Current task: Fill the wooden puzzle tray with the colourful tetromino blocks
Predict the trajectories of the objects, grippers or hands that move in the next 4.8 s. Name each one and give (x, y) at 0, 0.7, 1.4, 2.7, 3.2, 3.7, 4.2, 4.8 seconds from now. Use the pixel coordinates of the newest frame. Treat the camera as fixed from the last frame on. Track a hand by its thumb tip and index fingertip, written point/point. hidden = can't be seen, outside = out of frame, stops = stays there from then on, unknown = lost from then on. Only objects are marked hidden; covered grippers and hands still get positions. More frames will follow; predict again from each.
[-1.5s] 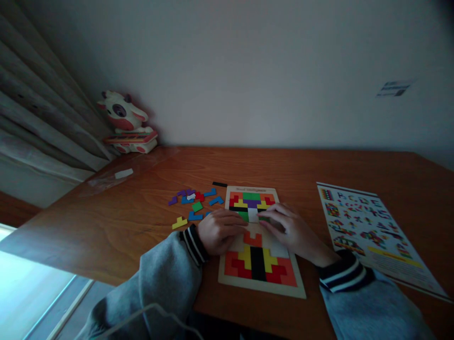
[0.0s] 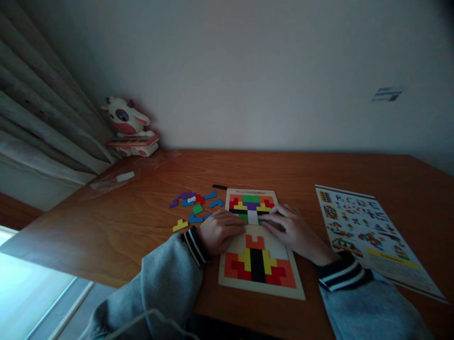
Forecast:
wooden puzzle tray: (255, 235) (255, 235) (255, 234) (254, 245) stops
left hand: (234, 233)/(247, 232) (220, 227)/(232, 222) (228, 267)/(232, 252) (223, 269)/(229, 267) (223, 269)/(229, 266) (216, 261)/(224, 253) (199, 206)/(198, 205) (215, 233)/(218, 216)
right hand: (265, 224)/(259, 218) (285, 234)/(277, 228) (282, 278)/(280, 245) (265, 298)/(257, 263) (265, 298)/(259, 263) (273, 295)/(266, 262) (275, 293)/(270, 260) (277, 292)/(274, 259)

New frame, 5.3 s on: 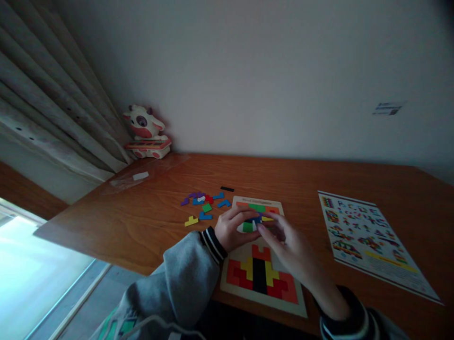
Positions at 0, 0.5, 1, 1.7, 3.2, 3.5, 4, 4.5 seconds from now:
blue L-shaped block: (258, 220) (264, 236) (262, 245) stops
green square block: (206, 208) (206, 208) (206, 208) (206, 208) (211, 207) (230, 223) (272, 248) (290, 256)
left hand: (263, 233)/(258, 217) (247, 238)/(247, 240) (254, 263)/(254, 263) (202, 219)/(207, 216) (211, 212)/(210, 204) (230, 230)/(230, 221) (268, 269)/(271, 253) (266, 273)/(267, 257)
right hand: (261, 226)/(261, 217) (271, 235)/(265, 234) (267, 242)/(261, 241) (301, 247)/(296, 239) (293, 254)/(286, 247) (289, 256)/(281, 248) (271, 254)/(268, 245) (295, 257)/(291, 251)

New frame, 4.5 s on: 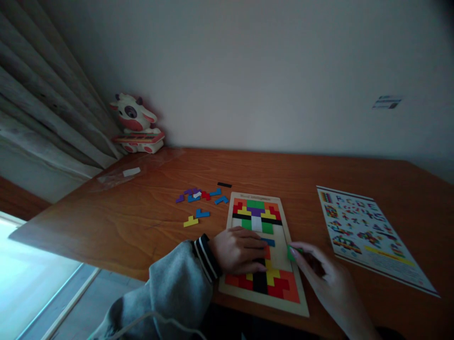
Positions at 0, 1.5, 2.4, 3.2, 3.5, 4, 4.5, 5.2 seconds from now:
green square block: (291, 254) (283, 262) stops
blue L-shaped block: (201, 214) (201, 214) (201, 214) (209, 215) (224, 223) (240, 255) (241, 258) (237, 255)
yellow T-shaped block: (191, 221) (191, 221) (191, 221) (190, 234) (190, 232) stops
left hand: (267, 273)/(266, 256) (242, 261)/(245, 252) (193, 230)/(196, 213) (205, 217)/(212, 210) (214, 228)/(223, 225) (229, 265)/(243, 261) (231, 272)/(243, 267) (196, 203)/(196, 190)
right hand: (296, 256)/(292, 249) (287, 260)/(281, 257) (289, 260)/(283, 251) stops

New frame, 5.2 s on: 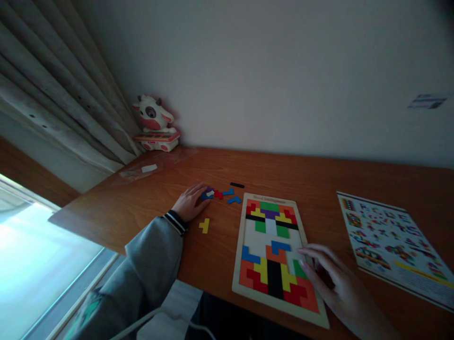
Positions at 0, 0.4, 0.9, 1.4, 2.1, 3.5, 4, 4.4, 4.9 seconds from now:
blue notched block: (206, 197) (206, 202) (206, 206) (211, 216) stops
purple block: hidden hidden (210, 203) (206, 193) (211, 193) hidden hidden hidden hidden
purple block: (209, 189) (218, 193) (219, 193) (218, 192) (218, 191) hidden (226, 187) stops
small white block: (210, 193) (216, 200) (219, 201) stops
left hand: (209, 200)/(209, 188) (214, 204)/(216, 198) (214, 207)/(217, 202) (218, 196)/(216, 190) (222, 194)/(221, 191) (233, 204)/(238, 198) (231, 211)/(237, 207) (230, 215)/(237, 210) (233, 218)/(237, 211)

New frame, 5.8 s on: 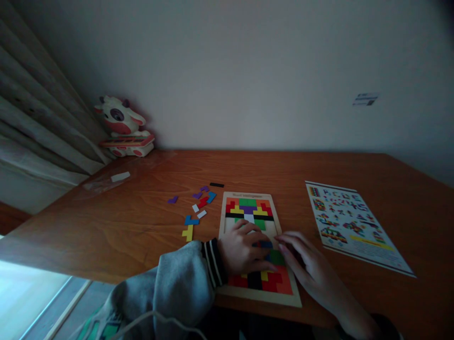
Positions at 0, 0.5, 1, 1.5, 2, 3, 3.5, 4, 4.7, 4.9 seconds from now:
blue T-shaped block: (267, 245) (268, 251) (267, 251) (266, 250) (267, 250) (268, 255) stops
red block: (203, 201) (203, 201) (203, 201) (203, 201) (203, 201) (203, 201) (203, 201) (203, 203) (230, 210) (261, 227)
left hand: (277, 274)/(267, 253) (265, 265)/(266, 250) (260, 259)/(261, 248) (255, 260)/(259, 254) (256, 261)/(259, 254) (258, 269)/(262, 259) (236, 235)/(243, 230) (206, 206)/(209, 198) (227, 210)/(229, 206) (258, 228)/(259, 219)
right hand: (283, 249)/(276, 242) (278, 255)/(269, 247) (277, 258)/(267, 249) (275, 263)/(265, 253) (276, 263)/(266, 255) (285, 252)/(276, 241) (280, 256)/(272, 246) (284, 253)/(278, 241) (289, 242)/(285, 233) (277, 235)/(272, 224)

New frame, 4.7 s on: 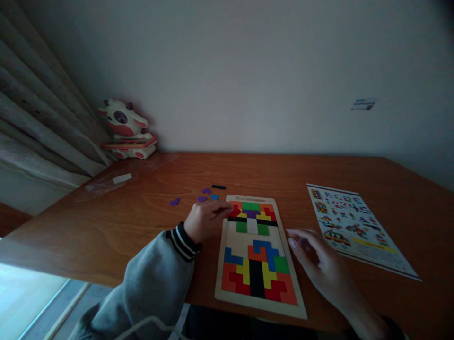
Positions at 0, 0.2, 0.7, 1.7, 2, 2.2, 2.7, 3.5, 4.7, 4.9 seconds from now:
red block: (233, 212) (265, 228) (288, 240) (275, 241) stops
left hand: (230, 212)/(232, 208) (262, 229)/(263, 220) (257, 237)/(260, 237) (259, 257)/(262, 252) (259, 257)/(261, 252) (260, 258)/(261, 253) (262, 258)/(267, 241) (253, 247)/(255, 235) (260, 261)/(265, 247) (260, 261)/(265, 254)
right hand: (293, 244)/(288, 235) (281, 237)/(275, 225) (289, 233)/(281, 226) (287, 251)/(278, 226) (293, 261)/(282, 238) (290, 263)/(279, 240) (289, 263)/(279, 247) (283, 269)/(271, 251) (285, 267)/(275, 251) (287, 265)/(277, 250)

